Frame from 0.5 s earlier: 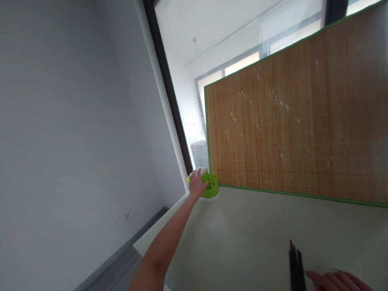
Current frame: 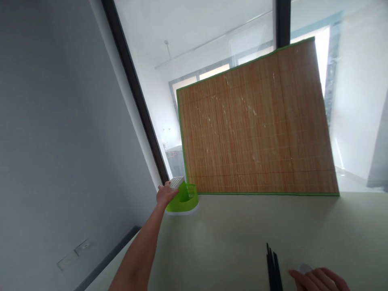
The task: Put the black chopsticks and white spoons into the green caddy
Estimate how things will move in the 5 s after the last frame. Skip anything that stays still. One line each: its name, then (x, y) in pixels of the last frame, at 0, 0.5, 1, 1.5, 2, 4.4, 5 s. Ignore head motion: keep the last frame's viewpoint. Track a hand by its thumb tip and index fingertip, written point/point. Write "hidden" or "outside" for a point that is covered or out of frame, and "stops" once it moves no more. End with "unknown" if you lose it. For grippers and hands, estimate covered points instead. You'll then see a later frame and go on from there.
green caddy with white rack: (182, 199) (234, 209) (269, 222) (271, 226) (268, 222) (275, 223) (275, 223)
left hand: (179, 187)/(173, 184) (242, 198)/(231, 184) (284, 215)/(266, 192) outside/(283, 254) (251, 230)/(242, 208) (257, 282)/(256, 289) (260, 283)/outside

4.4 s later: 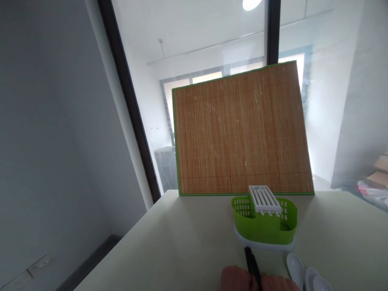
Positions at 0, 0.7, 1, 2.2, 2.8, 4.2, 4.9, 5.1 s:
pair of black chopsticks: (255, 267) (256, 268) (257, 268) (262, 273) (249, 242) (237, 174) (247, 197) (248, 197)
left hand: (251, 278)/(250, 286) (254, 278)/(252, 287) (256, 281)/(254, 288) (253, 282)/(250, 287) (250, 243)/(251, 234) (236, 164)/(233, 161) (248, 186)/(246, 185) (248, 186)/(249, 185)

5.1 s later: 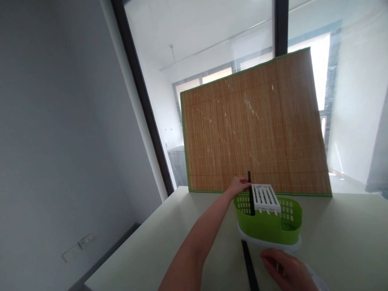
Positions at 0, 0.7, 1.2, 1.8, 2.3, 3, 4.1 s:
pair of black chopsticks: hidden (255, 279) (259, 286) (262, 290) (261, 279) (259, 263) (254, 234)
left hand: (252, 184)/(252, 183) (235, 199)/(234, 191) (232, 239)/(237, 232) (239, 255)/(249, 255) (240, 256)/(249, 256) (238, 257)/(248, 254) (251, 222)/(253, 218)
right hand: (265, 260)/(261, 260) (262, 283)/(265, 290) (265, 284)/(264, 283) (260, 276)/(262, 275) unknown

